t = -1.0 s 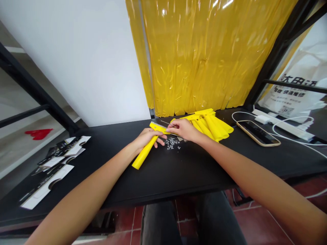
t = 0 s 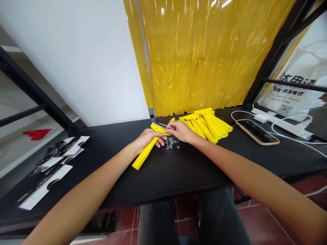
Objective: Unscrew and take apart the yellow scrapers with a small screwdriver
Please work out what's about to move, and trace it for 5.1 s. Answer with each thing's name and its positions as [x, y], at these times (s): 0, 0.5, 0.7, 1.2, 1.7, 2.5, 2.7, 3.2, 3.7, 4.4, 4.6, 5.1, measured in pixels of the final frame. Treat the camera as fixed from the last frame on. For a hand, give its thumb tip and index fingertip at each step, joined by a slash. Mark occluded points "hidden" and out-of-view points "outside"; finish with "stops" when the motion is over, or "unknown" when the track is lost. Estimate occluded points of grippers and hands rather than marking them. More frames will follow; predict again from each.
small metal screwdriver: [166, 126] [178, 112] [174, 117] [170, 121] [169, 122] [171, 126] stops
left hand: [165, 135]/[166, 137] [163, 132]/[164, 134] [160, 130]/[161, 132] [159, 129]/[160, 131] [159, 129]/[160, 131] [164, 134]/[164, 138] stops
right hand: [165, 131]/[167, 133] [173, 113]/[170, 119] [175, 115]/[173, 119] [173, 118]/[174, 120] [172, 120]/[172, 121] [172, 121]/[172, 121] [172, 119]/[175, 119] [171, 120]/[179, 121] [174, 121]/[176, 120] [173, 121]/[176, 119] [173, 124]/[173, 121] [171, 123]/[174, 122]

